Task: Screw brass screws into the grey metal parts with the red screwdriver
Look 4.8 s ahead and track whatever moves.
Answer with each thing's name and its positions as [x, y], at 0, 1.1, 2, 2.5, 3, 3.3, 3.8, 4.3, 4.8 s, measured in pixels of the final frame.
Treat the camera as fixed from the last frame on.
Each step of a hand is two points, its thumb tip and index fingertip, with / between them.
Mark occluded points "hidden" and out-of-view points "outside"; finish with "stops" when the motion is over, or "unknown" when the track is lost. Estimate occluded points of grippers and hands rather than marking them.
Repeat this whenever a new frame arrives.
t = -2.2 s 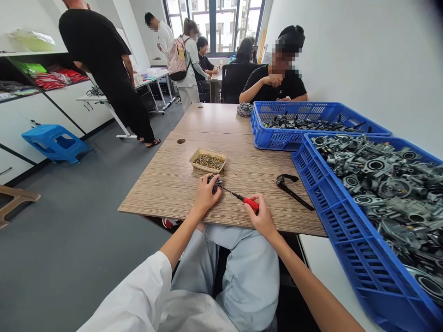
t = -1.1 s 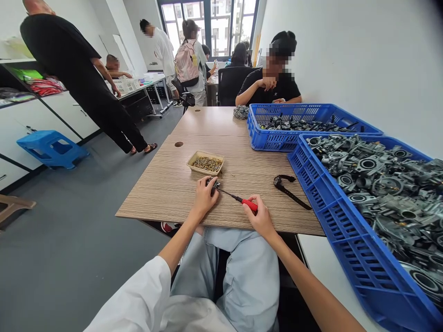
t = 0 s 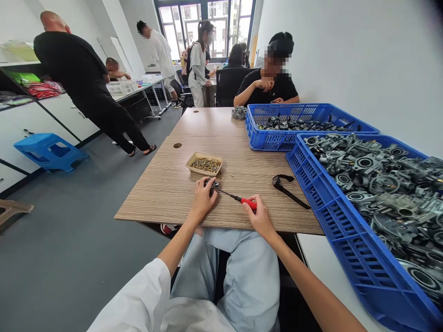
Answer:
left hand: [213, 189]/[216, 178] [213, 189]/[216, 178] [213, 189]/[215, 180] [214, 189]/[216, 180] [214, 189]/[216, 180] [214, 188]/[216, 180] [214, 189]/[216, 180] [215, 188]/[214, 178] [213, 183]/[209, 186]

